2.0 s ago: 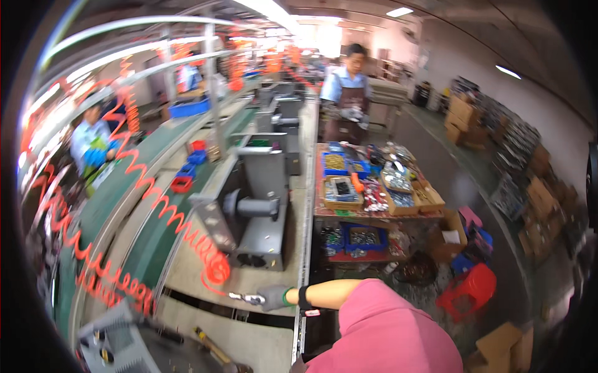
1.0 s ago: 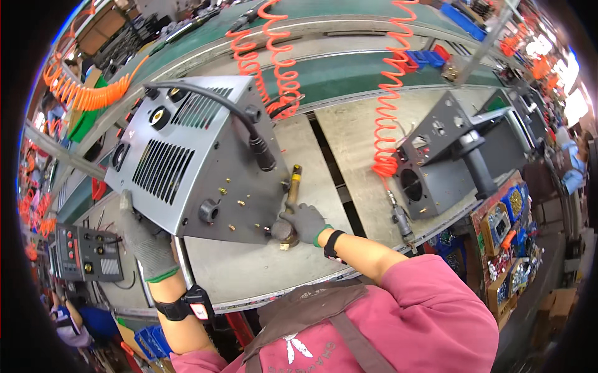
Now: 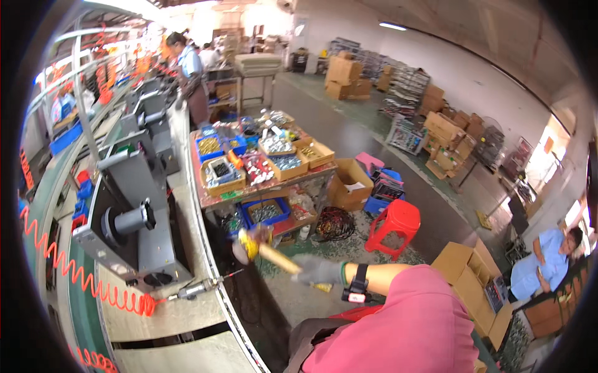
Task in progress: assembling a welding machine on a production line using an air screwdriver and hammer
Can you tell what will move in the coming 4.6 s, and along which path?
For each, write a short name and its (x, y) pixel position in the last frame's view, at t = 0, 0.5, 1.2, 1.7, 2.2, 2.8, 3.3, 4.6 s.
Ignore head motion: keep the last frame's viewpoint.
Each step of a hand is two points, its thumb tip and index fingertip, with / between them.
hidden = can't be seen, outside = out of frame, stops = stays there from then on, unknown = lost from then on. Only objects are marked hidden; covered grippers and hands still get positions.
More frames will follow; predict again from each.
wooden-handled hammer: (271, 255) (231, 160) (245, 150) hidden hidden hidden hidden hidden
left hand: (95, 301)/(97, 288) (93, 264)/(95, 256) (109, 219)/(112, 217) unknown
right hand: (292, 280)/(292, 272) (235, 182)/(237, 185) (248, 162)/(255, 161) (151, 322)/(138, 323) unknown

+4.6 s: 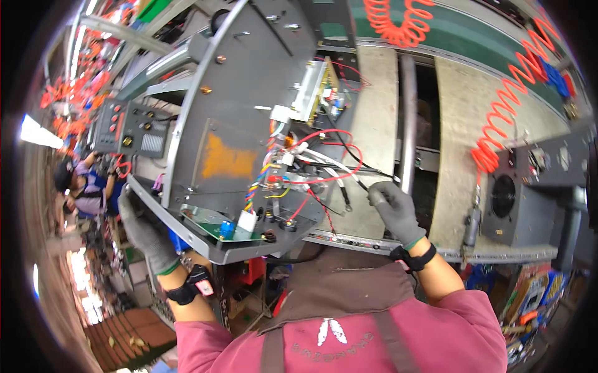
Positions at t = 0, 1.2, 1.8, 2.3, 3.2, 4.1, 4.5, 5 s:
air screwdriver with orange coiled hose: (472, 228) (472, 228) (472, 228) (472, 228) (472, 228) (472, 228) (464, 237) (530, 307)
grey welding machine with control panel: (252, 140) (189, 153) (203, 177) (202, 132) (309, 86) (282, 134) stops
left hand: (121, 196)/(131, 178) (229, 189)/(237, 182) (309, 224)/(318, 223) (355, 233)/(359, 226) (253, 132)/(252, 114) (307, 250)/(310, 245) (276, 250)/(277, 244) (346, 237)/(345, 229)
right hand: (372, 195)/(372, 191) (223, 13)/(256, 18) (180, 86)/(207, 75) (212, 73)/(212, 60) (360, 185)/(394, 163) (472, 224)/(467, 218) (468, 224)/(461, 220) (512, 257)/(553, 227)

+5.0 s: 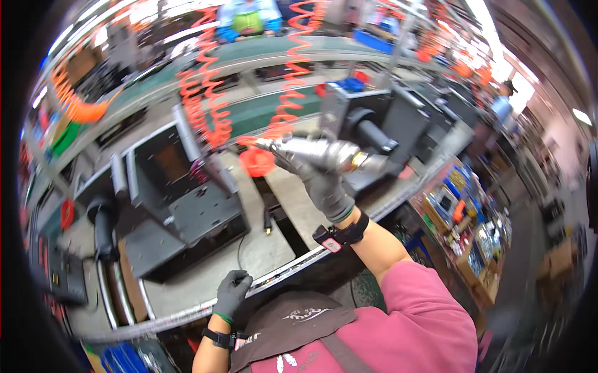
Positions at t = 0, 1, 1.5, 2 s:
air screwdriver with orange coiled hose: (318, 153) (499, 318) (506, 295) (509, 252)
left hand: (250, 278)/(247, 276) (434, 202)/(435, 199) (430, 203)/(431, 202) (423, 204)/(420, 204)
right hand: (296, 160)/(307, 132) (505, 323)/(501, 311) (507, 297)/(499, 290) (507, 252)/(507, 243)

